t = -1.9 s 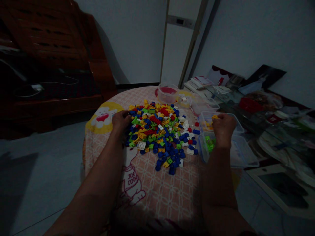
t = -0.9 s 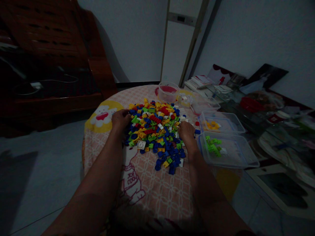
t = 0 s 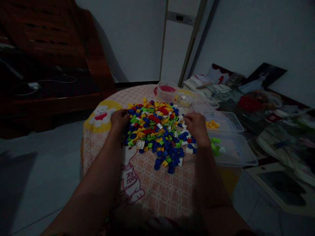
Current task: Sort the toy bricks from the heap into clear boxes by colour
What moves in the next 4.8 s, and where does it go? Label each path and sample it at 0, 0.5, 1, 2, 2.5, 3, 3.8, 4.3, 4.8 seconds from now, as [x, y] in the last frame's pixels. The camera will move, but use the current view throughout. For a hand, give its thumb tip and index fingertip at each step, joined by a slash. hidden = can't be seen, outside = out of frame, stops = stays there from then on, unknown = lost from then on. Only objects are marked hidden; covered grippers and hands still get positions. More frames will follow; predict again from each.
small yellow toy brick: hidden hidden [177, 126] [200, 118] hidden hidden hidden hidden hidden
right hand: [184, 121]/[181, 120] [173, 132]/[168, 127] [178, 129]/[174, 127] [200, 121]/[197, 117] unknown

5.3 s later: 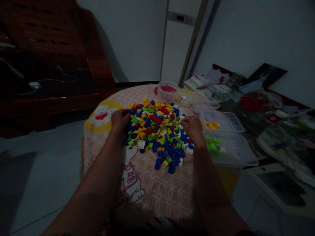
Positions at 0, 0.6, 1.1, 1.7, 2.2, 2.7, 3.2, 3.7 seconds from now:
small yellow toy brick: hidden [170, 133] [184, 123] hidden hidden hidden hidden hidden
small yellow toy brick: hidden hidden hidden hidden hidden [168, 133] [202, 119] hidden
right hand: [183, 122]/[180, 124] [172, 133]/[172, 135] [184, 124]/[184, 125] [185, 121]/[182, 121] [174, 132]/[170, 130] [168, 133]/[169, 133] [202, 121]/[202, 117] [172, 127]/[167, 126]

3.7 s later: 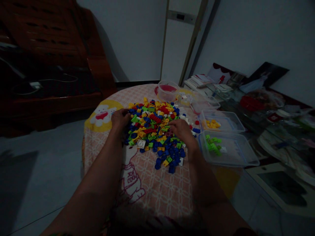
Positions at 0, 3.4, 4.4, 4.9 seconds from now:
small yellow toy brick: hidden hidden [166, 127] [179, 123]
right hand: [172, 126]/[168, 126] [196, 123]/[193, 122] [171, 132]/[167, 129] [181, 126]/[177, 126]

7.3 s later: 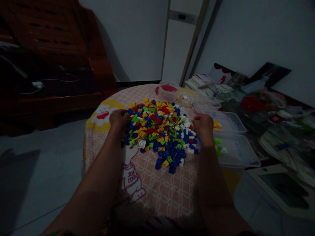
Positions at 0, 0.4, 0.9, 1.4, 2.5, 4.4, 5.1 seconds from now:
right hand: [194, 121]/[192, 121] [195, 119]/[192, 118] [166, 135]/[161, 134] [174, 131]/[170, 129] [192, 121]/[190, 118] [174, 134]/[170, 135] [167, 138]/[165, 140]

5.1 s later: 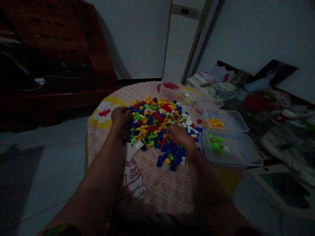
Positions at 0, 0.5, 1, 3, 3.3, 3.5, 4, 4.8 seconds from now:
right hand: [168, 136]/[167, 138] [184, 123]/[181, 123] [202, 115]/[200, 112] [187, 121]/[183, 119] [177, 135]/[174, 137] [171, 135]/[171, 134] [171, 135]/[169, 133] [194, 127]/[192, 127]

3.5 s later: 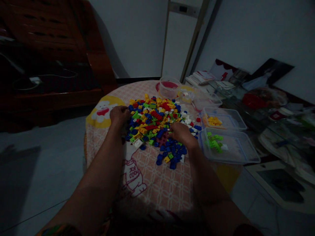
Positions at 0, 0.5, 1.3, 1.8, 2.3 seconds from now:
right hand: [170, 134]/[170, 133] [170, 134]/[168, 132] [193, 126]/[191, 125] [180, 132]/[175, 132] [170, 132]/[168, 129]

